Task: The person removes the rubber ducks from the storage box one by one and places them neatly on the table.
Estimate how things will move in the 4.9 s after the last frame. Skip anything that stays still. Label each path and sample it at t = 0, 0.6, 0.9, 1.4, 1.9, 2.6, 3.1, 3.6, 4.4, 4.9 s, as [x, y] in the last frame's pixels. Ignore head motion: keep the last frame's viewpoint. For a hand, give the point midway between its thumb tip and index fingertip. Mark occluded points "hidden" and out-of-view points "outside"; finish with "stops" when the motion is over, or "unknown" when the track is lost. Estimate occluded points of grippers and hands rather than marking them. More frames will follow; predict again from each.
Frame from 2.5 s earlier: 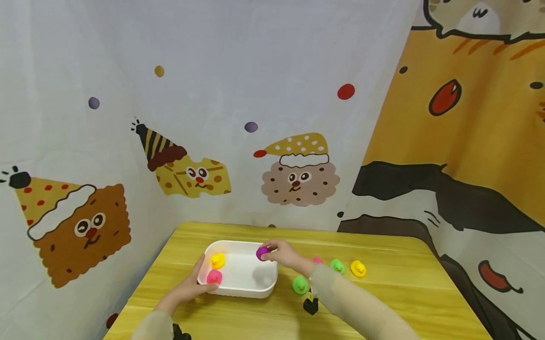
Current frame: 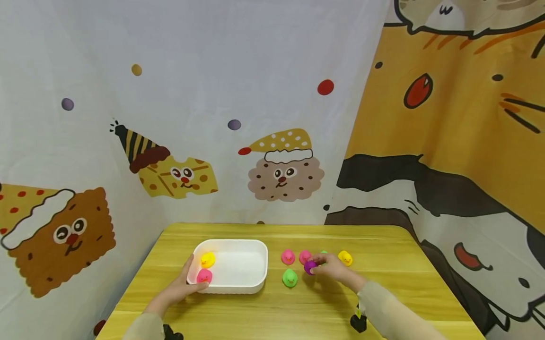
purple rubber duck: [310, 267] [310, 276] [310, 277] stops
right hand: [312, 269] [311, 277] [311, 278] [309, 280] [308, 280] [290, 259] [260, 256] [235, 252] [211, 253] [209, 256]

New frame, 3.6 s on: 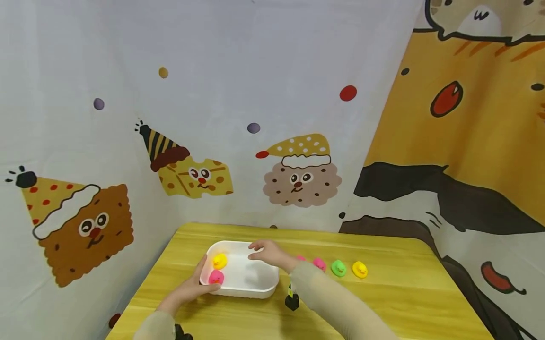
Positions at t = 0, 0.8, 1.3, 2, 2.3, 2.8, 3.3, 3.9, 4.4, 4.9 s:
yellow rubber duck: [220, 261] [220, 261] [220, 261] [219, 262] [219, 262] [219, 262] [219, 264] [219, 265] [222, 261] [231, 259]
right hand: [248, 255] [225, 254] [222, 257] [219, 259] [218, 259] [219, 263] [218, 266] [217, 266] [221, 262] [229, 260]

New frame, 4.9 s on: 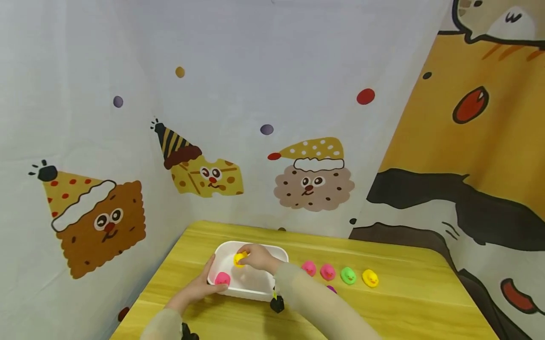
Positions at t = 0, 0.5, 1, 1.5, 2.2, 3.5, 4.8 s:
yellow rubber duck: [239, 260] [255, 258] [268, 258] [285, 259] [309, 258] [348, 282] [352, 299]
right hand: [238, 261] [253, 259] [267, 259] [284, 259] [310, 258] [350, 283] [354, 299]

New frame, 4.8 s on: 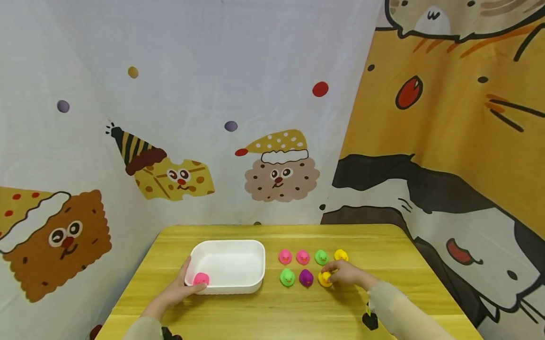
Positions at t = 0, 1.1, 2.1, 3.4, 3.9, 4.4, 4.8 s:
right hand: [327, 278] [315, 264] [249, 258] [202, 273] [199, 279] [198, 282] [200, 283]

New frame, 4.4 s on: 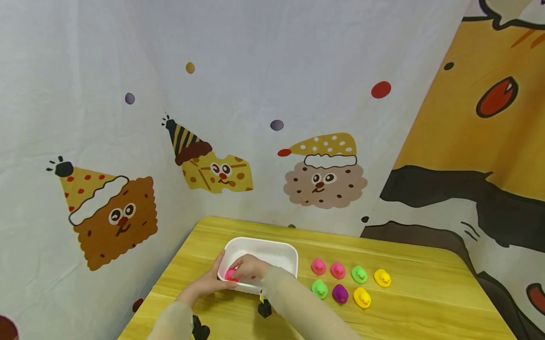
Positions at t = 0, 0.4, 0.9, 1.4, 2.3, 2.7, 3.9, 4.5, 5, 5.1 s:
pink rubber duck: [232, 275] [232, 275] [234, 273] [242, 269] [257, 266] [263, 264] [284, 263] [298, 262] [310, 263] [315, 263]
right hand: [230, 278] [232, 279] [234, 275] [242, 271] [257, 268] [263, 266] [284, 266] [299, 264] [313, 265] [317, 264]

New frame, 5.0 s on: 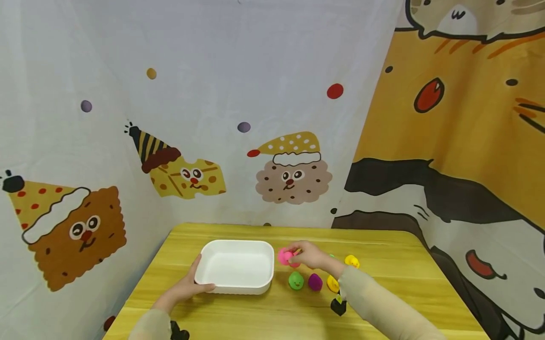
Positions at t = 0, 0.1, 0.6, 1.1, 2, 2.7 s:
pink rubber duck: [285, 257] [289, 256] [306, 256] [324, 260] [346, 270] [356, 280]
right hand: [287, 258] [291, 257] [309, 258] [327, 262] [350, 272] [360, 281]

